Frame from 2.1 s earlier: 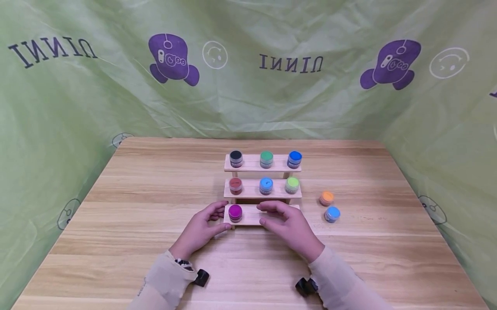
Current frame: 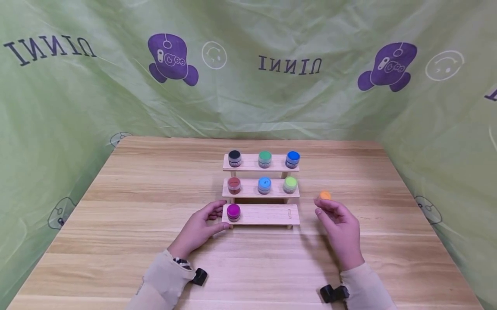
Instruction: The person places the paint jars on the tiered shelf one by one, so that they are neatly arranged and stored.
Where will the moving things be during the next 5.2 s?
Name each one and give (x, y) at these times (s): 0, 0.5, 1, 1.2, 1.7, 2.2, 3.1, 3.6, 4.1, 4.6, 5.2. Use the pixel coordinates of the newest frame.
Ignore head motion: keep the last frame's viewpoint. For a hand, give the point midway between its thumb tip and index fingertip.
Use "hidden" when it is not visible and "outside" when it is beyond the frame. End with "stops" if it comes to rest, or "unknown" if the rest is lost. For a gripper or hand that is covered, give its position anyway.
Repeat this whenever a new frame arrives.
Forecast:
light blue paint jar: (330, 213) (330, 213) (330, 213) (330, 213) (330, 213) (330, 213) (333, 207) (328, 206) (323, 206) (311, 209) (300, 211)
right hand: (319, 206) (327, 204) (329, 204) (331, 205) (329, 209) (328, 211) (333, 203) (330, 203) (326, 204) (314, 207) (302, 209)

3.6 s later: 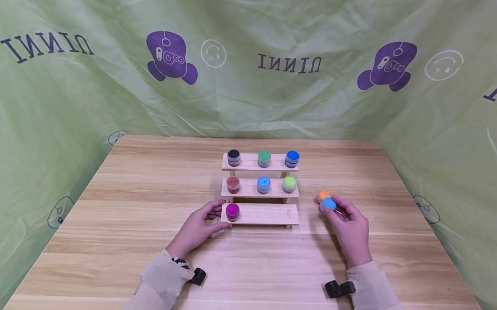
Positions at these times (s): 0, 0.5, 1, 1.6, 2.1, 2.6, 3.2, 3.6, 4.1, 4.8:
light blue paint jar: (327, 206) (322, 206) (310, 209) (299, 211) (286, 210) (275, 210) (267, 210) stops
right hand: (329, 203) (325, 204) (313, 207) (301, 209) (287, 209) (275, 209) (267, 209) (265, 209) (265, 210) (272, 205)

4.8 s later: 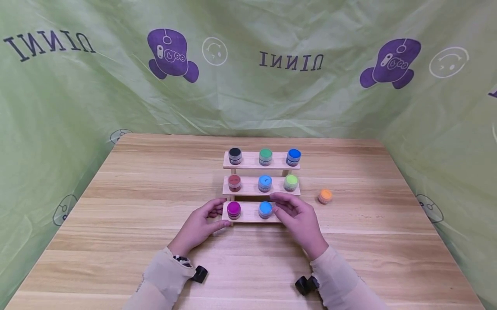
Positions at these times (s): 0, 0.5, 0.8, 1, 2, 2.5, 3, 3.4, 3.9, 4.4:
right hand: (273, 204) (289, 196) (294, 194) (298, 192) (311, 184) (317, 182) (323, 182) (325, 182) stops

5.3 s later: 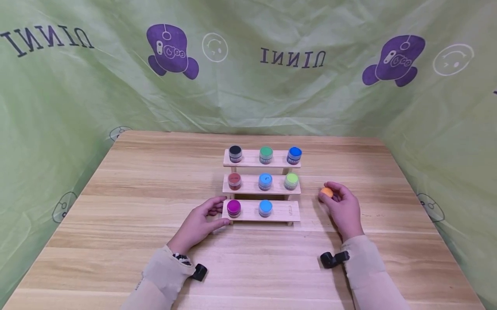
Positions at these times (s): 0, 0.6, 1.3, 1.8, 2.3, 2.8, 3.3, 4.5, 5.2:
orange paint jar: (326, 195) (326, 194) (326, 194) (322, 198) (318, 200) (314, 201) (309, 203) (294, 208) (293, 209)
right hand: (324, 188) (325, 189) (328, 188) (323, 193) (317, 195) (312, 196) (307, 199) (290, 206) (290, 206)

